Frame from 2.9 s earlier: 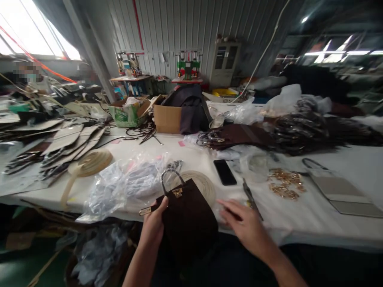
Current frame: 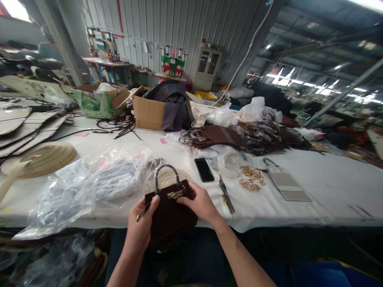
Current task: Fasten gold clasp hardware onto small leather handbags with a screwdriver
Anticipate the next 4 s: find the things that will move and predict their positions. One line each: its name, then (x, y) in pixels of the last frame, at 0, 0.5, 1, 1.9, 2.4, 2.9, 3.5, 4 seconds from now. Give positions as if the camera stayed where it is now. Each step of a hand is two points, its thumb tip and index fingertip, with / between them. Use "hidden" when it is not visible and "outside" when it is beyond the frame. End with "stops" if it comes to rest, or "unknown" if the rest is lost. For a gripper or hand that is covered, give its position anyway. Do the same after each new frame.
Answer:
brown leather handbag panel with beige backing: (172, 217) (172, 224) (170, 219) (179, 206) (190, 224) (189, 246) (181, 214) (178, 211)
left hand: (161, 197)/(161, 193) (156, 199)/(157, 193) (155, 203)/(155, 195) (165, 209)/(163, 193) (159, 189)/(143, 157) (162, 271)/(173, 247) (166, 185)/(162, 188) (162, 186)/(160, 186)
right hand: (177, 200)/(180, 184) (181, 192)/(178, 188) (178, 196)/(176, 189) (148, 223)/(169, 190) (220, 200)/(212, 190) (218, 216)/(207, 215) (186, 178)/(185, 179) (187, 180)/(186, 184)

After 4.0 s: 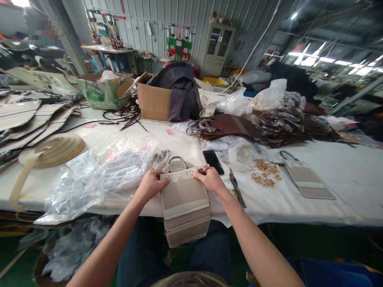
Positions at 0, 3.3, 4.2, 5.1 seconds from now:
metal clasp backing plate: hidden (232, 156) (179, 178) (180, 178)
right hand: (193, 173)/(193, 177) (232, 156)/(228, 156) (182, 174)/(177, 177) (185, 177)/(179, 178)

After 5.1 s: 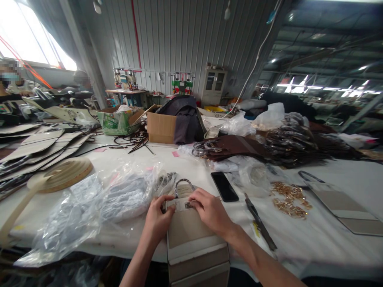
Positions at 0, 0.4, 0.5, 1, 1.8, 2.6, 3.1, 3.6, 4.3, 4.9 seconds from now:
brown leather handbag panel with beige backing: (194, 239) (193, 238) (192, 239) (193, 240) (196, 246) (195, 249) (192, 240) (194, 245) stops
dark metal screwdriver: (260, 223) (260, 223) (260, 223) (260, 223) (260, 223) (260, 223) (260, 223) (260, 223) (265, 216) (199, 205)
left hand: (173, 206)/(174, 200) (174, 206)/(174, 199) (175, 206)/(174, 199) (178, 200)/(175, 194) (193, 204)/(185, 202) (191, 208)/(188, 204) (191, 211)/(188, 207) (191, 212)/(188, 208) (188, 213)/(188, 207) unknown
right hand: (194, 203)/(187, 204) (196, 207)/(186, 207) (195, 208)/(186, 208) (201, 206)/(191, 202) (199, 208)/(189, 204) (199, 208)/(189, 204) (199, 208)/(190, 208) (197, 209)/(189, 209) (253, 202)/(259, 208) (205, 178)/(210, 201)

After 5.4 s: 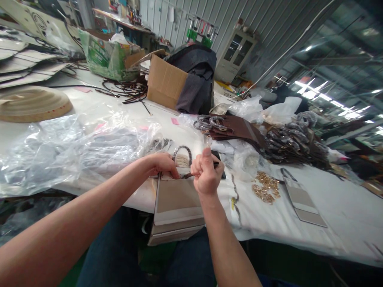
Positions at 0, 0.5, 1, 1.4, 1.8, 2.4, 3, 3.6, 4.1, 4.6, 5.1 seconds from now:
brown leather handbag panel with beige backing: (178, 205) (179, 207) (181, 207) (179, 207) (181, 210) (183, 212) (179, 210) (179, 212) (177, 210) (181, 210) (178, 214)
right hand: (208, 148)/(204, 172) (211, 145)/(208, 168) (206, 140)/(208, 162) (191, 134)/(199, 154) (213, 138)/(212, 159) (211, 134)/(213, 158) (203, 143)/(205, 165) (208, 150)/(206, 173) (197, 137)/(200, 160) (213, 143)/(210, 168) (199, 145)/(198, 167)

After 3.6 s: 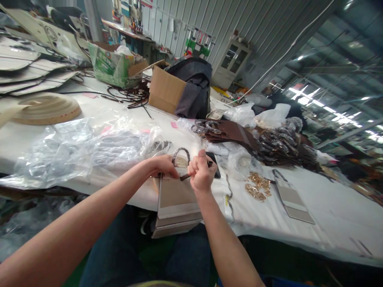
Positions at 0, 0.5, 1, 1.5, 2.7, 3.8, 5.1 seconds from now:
dark metal screwdriver: (191, 173) (186, 170) (194, 171) (187, 169) (189, 171) (239, 189) (239, 189)
left hand: (179, 178)/(178, 172) (177, 177)/(177, 172) (179, 177)/(178, 172) (178, 176)/(177, 172) (177, 177)/(177, 172) (186, 176)/(184, 174) (170, 176)/(170, 173)
right hand: (202, 148)/(201, 169) (194, 139)/(197, 159) (206, 143)/(205, 165) (195, 145)/(195, 164) (195, 151)/(194, 170) (201, 170)/(198, 162) (194, 172)/(191, 163)

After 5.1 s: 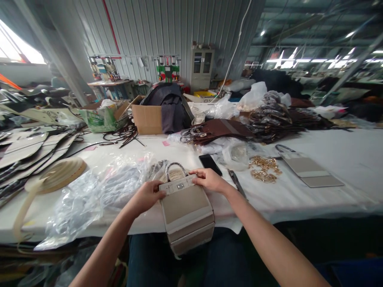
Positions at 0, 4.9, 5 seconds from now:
brown leather handbag panel with beige backing: (186, 212) (183, 204) (186, 208)
small metal washers: hidden (230, 160) (215, 172)
left hand: (168, 194)/(169, 191) (166, 187)/(160, 183) (167, 187)/(161, 182)
right hand: (191, 181)/(188, 174) (228, 158)/(226, 157) (215, 168)/(213, 168)

